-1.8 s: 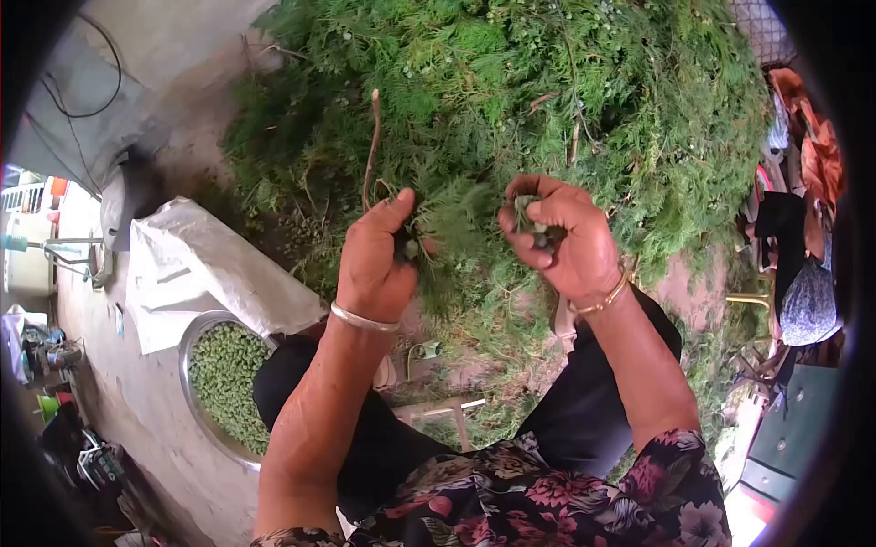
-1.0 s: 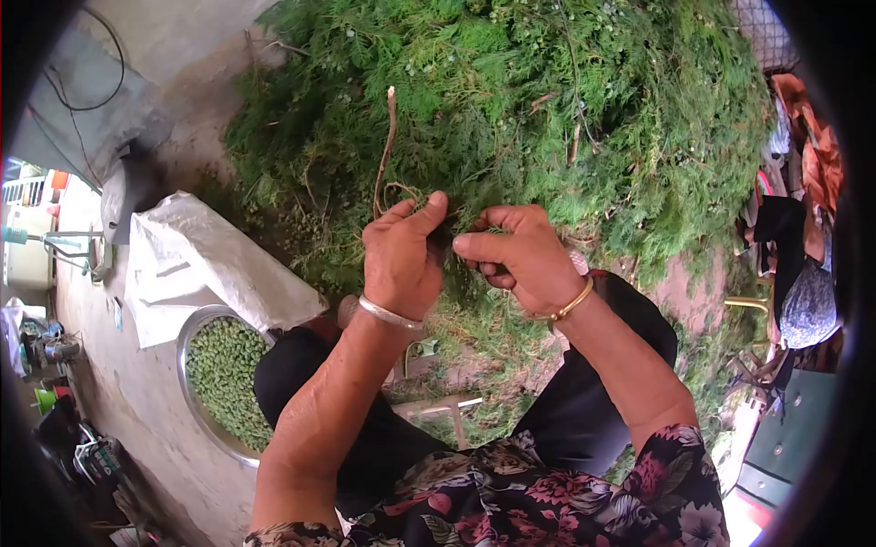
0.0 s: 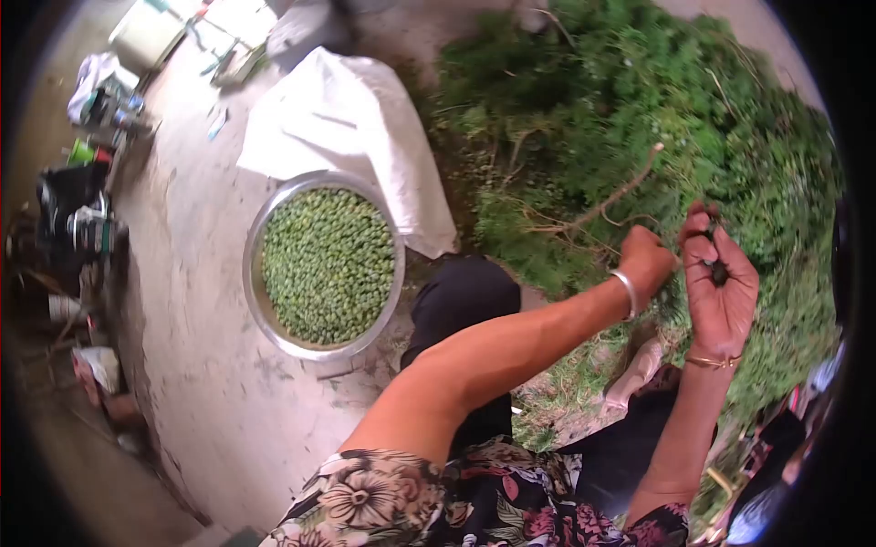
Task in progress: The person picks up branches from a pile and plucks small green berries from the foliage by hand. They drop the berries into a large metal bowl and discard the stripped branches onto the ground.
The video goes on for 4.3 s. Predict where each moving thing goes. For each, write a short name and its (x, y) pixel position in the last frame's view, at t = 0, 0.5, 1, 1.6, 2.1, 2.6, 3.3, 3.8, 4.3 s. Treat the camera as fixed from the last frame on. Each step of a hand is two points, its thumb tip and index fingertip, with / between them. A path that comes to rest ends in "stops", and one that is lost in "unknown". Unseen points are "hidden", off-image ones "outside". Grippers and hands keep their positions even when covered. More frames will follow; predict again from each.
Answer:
cypress branch with long brown stem: (568, 226) (543, 222) (710, 307) (677, 300) (718, 442) (653, 469) (641, 460) (651, 486) (626, 545)
left hand: (677, 254)/(670, 253) (618, 179)/(625, 187) (724, 312)/(717, 318) (678, 435)/(701, 394) (627, 519)/(648, 503) (645, 494)/(651, 487) (657, 475)/(657, 470) (552, 423)/(562, 409) (340, 315)/(341, 307)
right hand: (720, 239)/(707, 202) (585, 198)/(591, 160) (647, 311)/(657, 294) (707, 312)/(699, 307) (738, 493)/(737, 490) (676, 503)/(670, 504) (663, 499)/(663, 498) (658, 509)/(664, 496) (670, 522)/(675, 507)

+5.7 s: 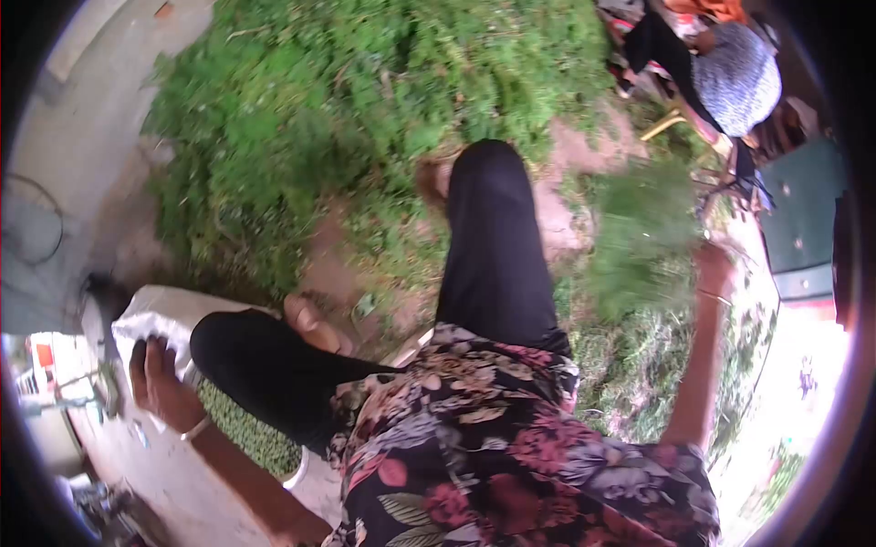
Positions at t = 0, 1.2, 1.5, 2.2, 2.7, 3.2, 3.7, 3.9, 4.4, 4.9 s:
small leafy cypress sprig: hidden hidden (378, 200) (276, 140) (281, 137) (275, 145) (281, 149) (284, 152) (283, 152) (273, 156)
left hand: (160, 349)/(148, 339) (395, 200)/(395, 193) (389, 212)/(390, 208) (273, 147)/(275, 162) (280, 147)/(284, 159) (276, 158)/(276, 171) (284, 161)/(285, 175) (287, 164)/(286, 178) (281, 166)/(280, 182) (268, 170)/(264, 182)
right hand: (679, 245)/(680, 241) (399, 82)/(408, 84) (401, 85)/(408, 85) (325, 119)/(323, 119) (297, 121)/(299, 122) (296, 137)/(297, 132) (295, 140)/(299, 140) (299, 145)/(305, 145) (325, 99)/(325, 101) (294, 135)/(299, 143)

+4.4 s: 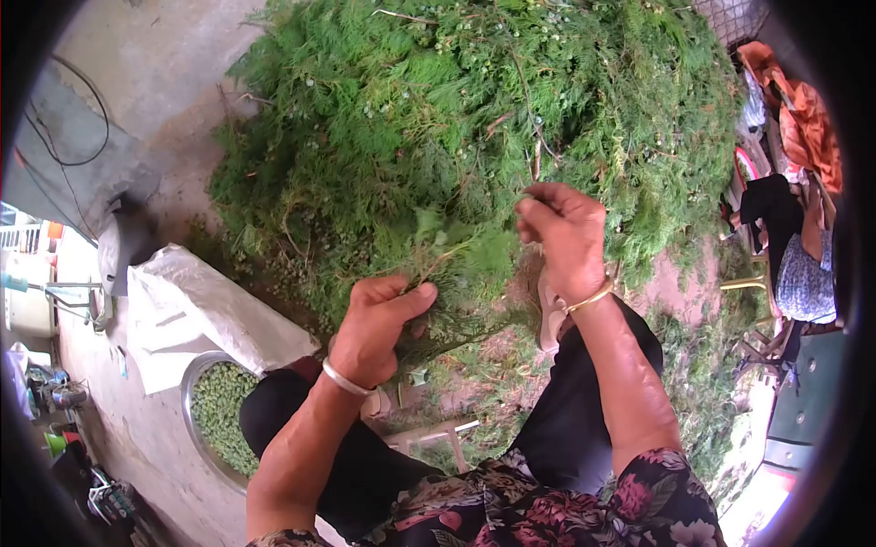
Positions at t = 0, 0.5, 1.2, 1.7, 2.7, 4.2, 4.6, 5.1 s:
small leafy cypress sprig: (441, 267) (422, 259) (445, 261) (447, 261) (438, 257) (437, 257) (442, 260) (423, 270)
left hand: (434, 286)/(426, 311) (408, 277)/(399, 295) (443, 288)/(444, 302) (438, 294)/(436, 303) (424, 294)/(412, 292) (435, 286)/(441, 295) (432, 277)/(428, 304) (420, 290)/(415, 302)
right hand: (517, 208)/(515, 208) (472, 260)/(468, 265) (465, 267)/(468, 265) (464, 270)/(467, 262) (479, 265)/(473, 261) (460, 268)/(463, 270) (462, 270)/(464, 256) (511, 222)/(506, 215)

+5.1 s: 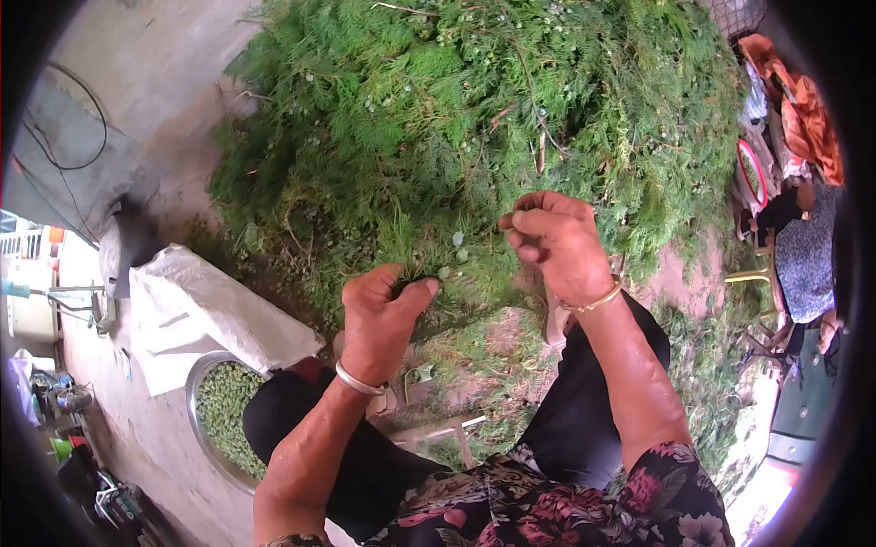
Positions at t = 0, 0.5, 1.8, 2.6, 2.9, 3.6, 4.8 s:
small leafy cypress sprig: (431, 267) (436, 265) (419, 259) (440, 266) (437, 266) (431, 269) (361, 246)
handful of green berries: (531, 235) (489, 253) (543, 247) (498, 256) (500, 249) (478, 256) (533, 239)
left hand: (428, 287)/(423, 300) (436, 293)/(429, 293) (413, 299)/(413, 282) (436, 289)/(433, 292) (428, 281)/(429, 284) (425, 277)/(427, 284) (338, 237)/(343, 248)
right hand: (520, 216)/(514, 209) (466, 266)/(478, 253) (527, 226)/(518, 222) (477, 263)/(478, 261) (477, 259)/(478, 261) (459, 263)/(460, 251) (524, 207)/(519, 213)

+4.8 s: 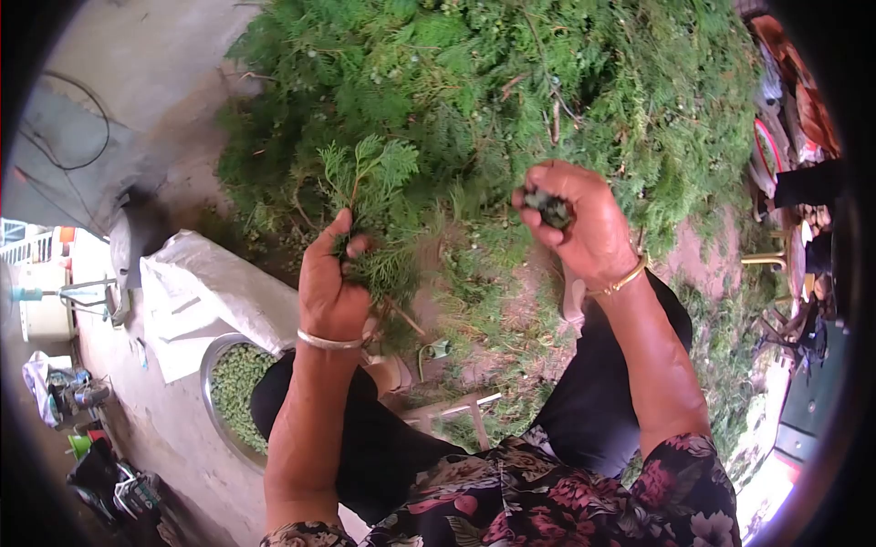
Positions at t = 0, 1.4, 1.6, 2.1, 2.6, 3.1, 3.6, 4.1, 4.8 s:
small leafy cypress sprig: (367, 219) (409, 223) (417, 231) (420, 243) (399, 233) (421, 238) (401, 212) (351, 209) (366, 238)
handful of green berries: (549, 208) (520, 245) (531, 222) (497, 225) (532, 220) (490, 241) (573, 252) (120, 482) hidden
left hand: (342, 210)/(347, 222) (368, 210)/(379, 215) (371, 213)/(383, 216) (391, 225)/(406, 228) (363, 227)/(373, 228) (381, 219)/(391, 223) (374, 220)/(374, 210) (361, 207)/(364, 204) (322, 225)/(336, 220)
right hand: (539, 172)/(533, 180) (490, 231)/(490, 236) (494, 220)/(494, 222) (461, 245)/(484, 228) (498, 214)/(499, 211) (458, 257)/(471, 250) (573, 220)/(542, 215) (125, 475)/(107, 461) (421, 328)/(415, 313)

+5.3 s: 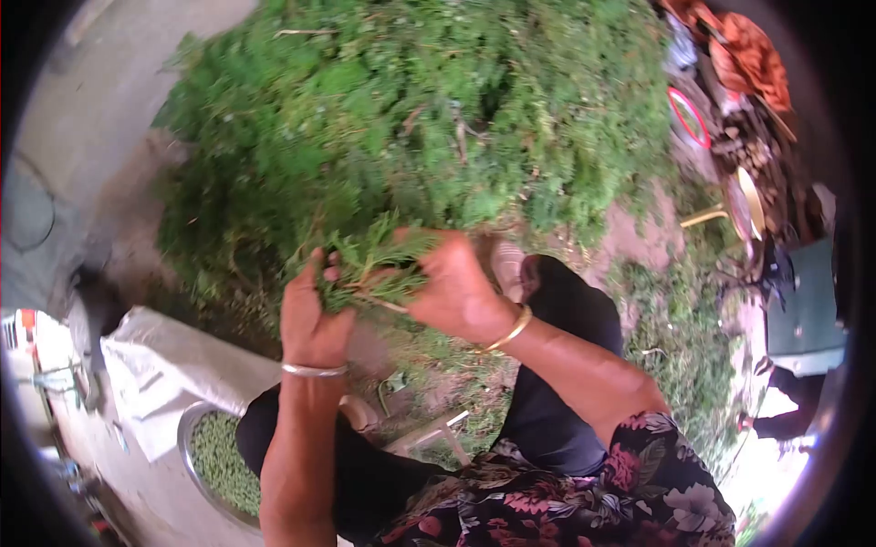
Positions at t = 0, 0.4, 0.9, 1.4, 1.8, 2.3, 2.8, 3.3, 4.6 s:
small leafy cypress sprig: (359, 267) (362, 251) (296, 262) (358, 274) (358, 275) (352, 299) (313, 269) (369, 258) (370, 308)
handful of green berries: hidden hidden hidden hidden hidden hidden (439, 293) hidden (463, 232)
left hand: (317, 247)/(327, 250) (327, 256)/(341, 251) (294, 281)/(298, 267) (335, 268)/(339, 260) (320, 263)/(322, 253) (336, 280)/(339, 277) (281, 246)/(293, 257) (361, 256)/(365, 269) (345, 397)/(344, 363)
right hand: (375, 284)/(375, 262) (397, 302)/(399, 285) (416, 259)/(424, 273) (386, 292)/(376, 292) (389, 292)/(375, 286) (373, 303)/(370, 299) (418, 269)/(417, 264) (379, 294)/(390, 296) (437, 193)/(422, 196)

